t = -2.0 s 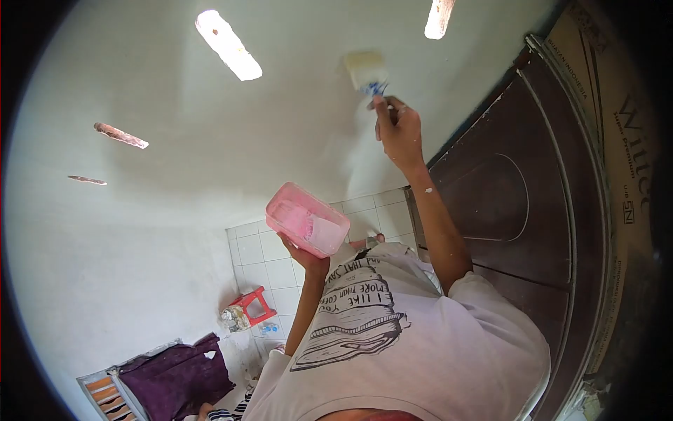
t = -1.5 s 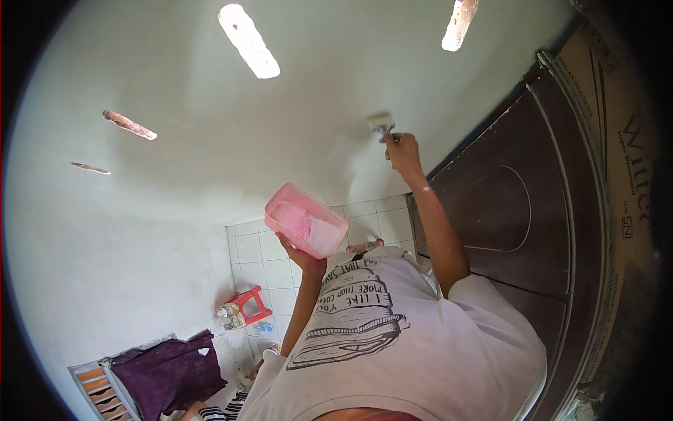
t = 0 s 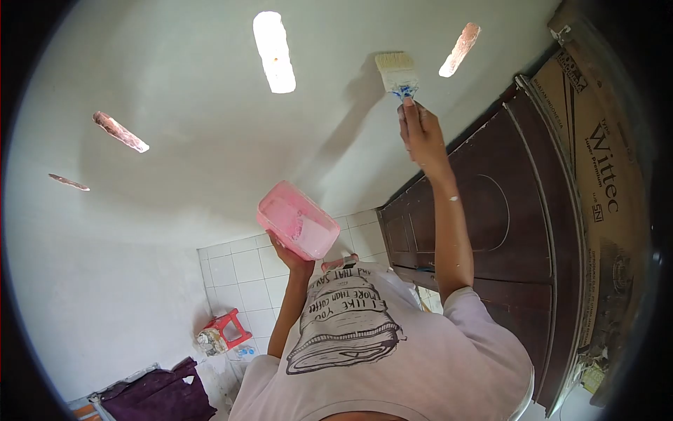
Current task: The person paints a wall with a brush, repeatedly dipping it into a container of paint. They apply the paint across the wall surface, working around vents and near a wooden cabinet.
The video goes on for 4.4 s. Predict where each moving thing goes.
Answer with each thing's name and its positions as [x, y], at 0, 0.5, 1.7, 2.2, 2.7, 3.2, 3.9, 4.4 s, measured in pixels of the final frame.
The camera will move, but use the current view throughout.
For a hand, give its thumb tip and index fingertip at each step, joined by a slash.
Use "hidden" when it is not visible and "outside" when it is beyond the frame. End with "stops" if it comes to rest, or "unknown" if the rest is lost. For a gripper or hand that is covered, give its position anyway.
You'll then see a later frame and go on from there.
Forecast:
blue-handled paintbrush: [403, 89] [372, 127] [350, 179] [349, 139] [361, 109] [354, 174] [347, 180] [366, 105]
pink plastic paint container: [298, 220] hidden [281, 236] [282, 240] [286, 251] [287, 251] [277, 259] [279, 254]
right hand: [407, 99]/[403, 124] [376, 129]/[372, 148] [350, 172]/[351, 188] [346, 149]/[350, 148] [358, 124]/[355, 149] [354, 174]/[359, 185] [348, 184]/[343, 192] [362, 122]/[356, 143]

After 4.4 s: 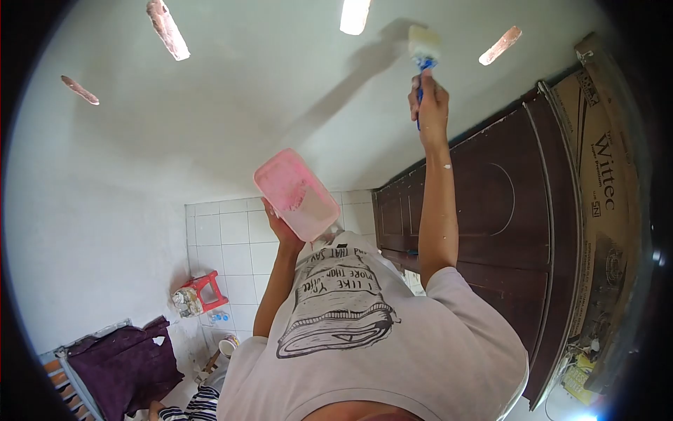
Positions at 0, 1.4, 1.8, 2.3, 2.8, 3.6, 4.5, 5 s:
blue-handled paintbrush: [425, 61] [363, 198] [354, 206] [366, 204] [364, 200] [365, 113] [358, 113] [370, 89]
pink plastic paint container: [297, 196] [313, 180] [330, 182] [321, 186] [320, 183] [294, 193] stops
left hand: [264, 199]/[281, 181] [280, 184]/[308, 163] [293, 184]/[323, 168] [287, 189]/[314, 172] [285, 184]/[309, 167] [261, 203]/[275, 180] stops
right hand: [418, 74]/[407, 92] [383, 207]/[379, 188] [368, 214]/[363, 203] [387, 208]/[385, 201] [377, 207]/[370, 213] [365, 120]/[355, 130] [357, 119]/[352, 130] [370, 97]/[364, 108]

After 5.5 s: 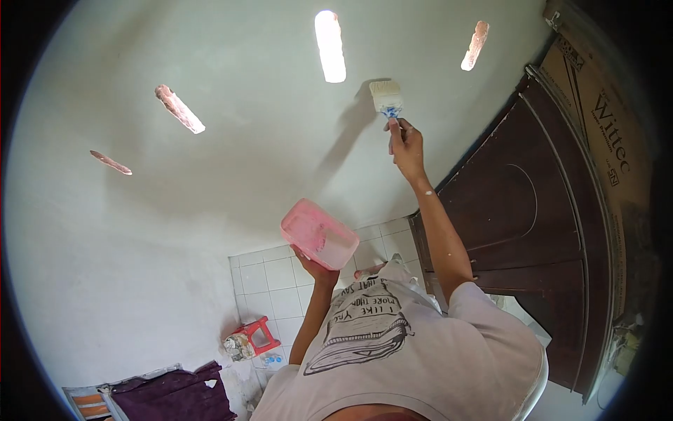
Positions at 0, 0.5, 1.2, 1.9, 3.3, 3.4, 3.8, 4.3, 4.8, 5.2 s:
blue-handled paintbrush: [390, 111] [383, 125] [381, 115] [373, 108] [368, 139] [366, 159] [366, 120] [369, 144] [362, 173] [346, 109]
right hand: [392, 120]/[386, 133] [384, 134]/[381, 147] [383, 123]/[379, 140] [372, 118]/[371, 131] [365, 145]/[364, 152] [362, 163]/[363, 170] [366, 126]/[368, 143] [367, 143]/[364, 158] [362, 170]/[362, 184] [344, 119]/[349, 129]

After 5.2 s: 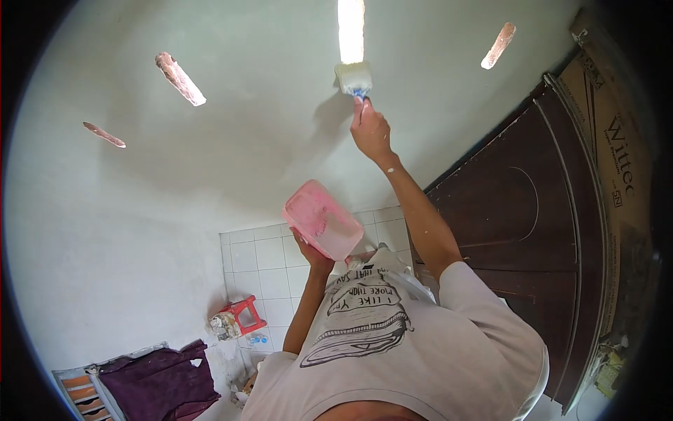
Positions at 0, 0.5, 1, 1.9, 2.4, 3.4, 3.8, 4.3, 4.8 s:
blue-handled paintbrush: [359, 92] [368, 125] [354, 127] [366, 135] [359, 160] [420, 213] [429, 217] [454, 227] [454, 238]
pink plastic paint container: [323, 220] [321, 223] [326, 223] [321, 227] [318, 224] [376, 189] [396, 193] [410, 199] [401, 217]
left hand: [291, 228]/[307, 208] [289, 231]/[304, 211] [294, 230]/[310, 211] [290, 235]/[303, 214] [286, 232]/[301, 210] [343, 189]/[375, 172] [362, 189]/[393, 176] [378, 195]/[404, 182] [369, 223]/[385, 203]
right hand: [356, 102]/[360, 113] [370, 133]/[365, 142] [354, 130]/[350, 147] [364, 140]/[364, 157] [358, 163]/[364, 176] [438, 225]/[437, 214] [444, 227]/[443, 217] [469, 235]/[460, 238] [471, 246]/[463, 242]

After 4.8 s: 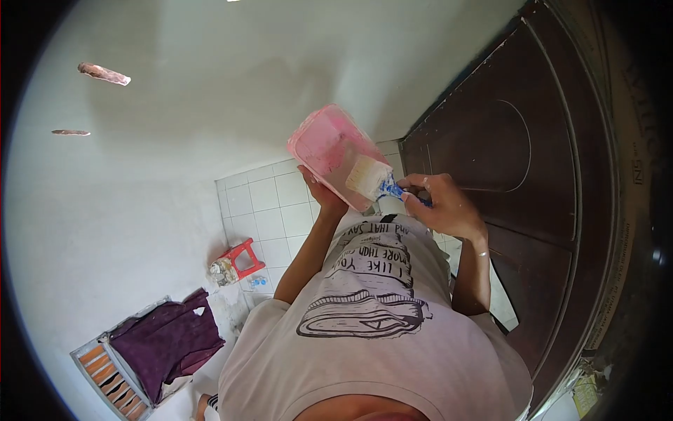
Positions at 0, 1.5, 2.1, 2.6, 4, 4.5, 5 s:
blue-handled paintbrush: [386, 186] [316, 188] [331, 171] [415, 105] [393, 89] [411, 50] [426, 30]
pink plastic paint container: [339, 157] [303, 168] [292, 167] [278, 163] [292, 166] [299, 160] [297, 160]
left hand: [296, 166]/[321, 141] [265, 175]/[291, 153] [259, 171]/[284, 150] [247, 172]/[266, 148] [261, 177]/[278, 154] [267, 170]/[284, 147] unknown
right hand: [407, 199]/[402, 191] [335, 205]/[339, 191] [340, 191]/[339, 187] [415, 111]/[413, 115] [394, 91]/[392, 98] [412, 59]/[406, 65] [425, 42]/[418, 52]

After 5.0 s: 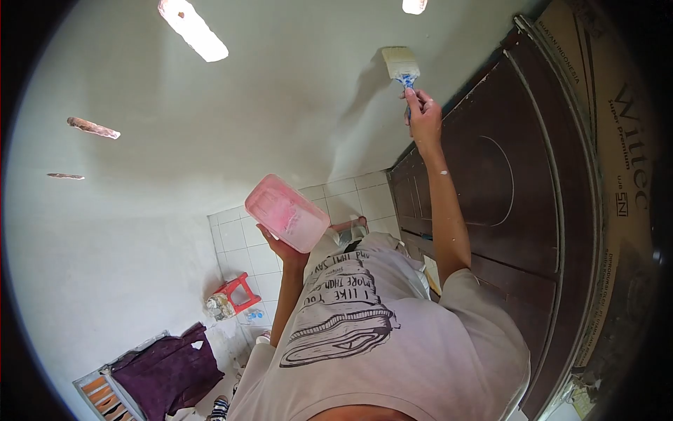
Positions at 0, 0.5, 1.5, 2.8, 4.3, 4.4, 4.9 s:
blue-handled paintbrush: [406, 78] [384, 119] [375, 97] [424, 78] [421, 85] [439, 68] [419, 80]
pink plastic paint container: [286, 215] [284, 215] [283, 213] [289, 209] [288, 202] [292, 200] [300, 196]
right hand: [405, 92]/[398, 101] [386, 123]/[385, 133] [375, 107]/[371, 115] [422, 90]/[416, 101] [421, 92]/[419, 109] [432, 82]/[428, 101] [422, 80]/[425, 99]

